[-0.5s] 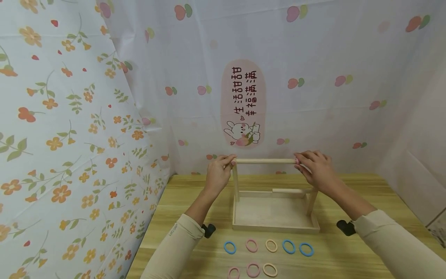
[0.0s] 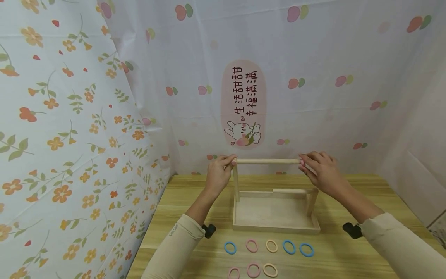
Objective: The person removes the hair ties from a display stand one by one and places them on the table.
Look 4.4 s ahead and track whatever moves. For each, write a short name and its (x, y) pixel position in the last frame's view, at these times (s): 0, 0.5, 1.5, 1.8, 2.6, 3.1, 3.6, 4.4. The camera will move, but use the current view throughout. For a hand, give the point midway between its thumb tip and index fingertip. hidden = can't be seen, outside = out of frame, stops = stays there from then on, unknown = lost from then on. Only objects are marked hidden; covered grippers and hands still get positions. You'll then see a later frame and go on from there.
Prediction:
pink hair tie: (302, 163) (305, 168) (295, 187) (291, 198) (288, 223) (284, 238) (282, 250) (285, 267)
right hand: (303, 163) (306, 169) (295, 187) (290, 198) (284, 221) (283, 239) (281, 251) (287, 274)

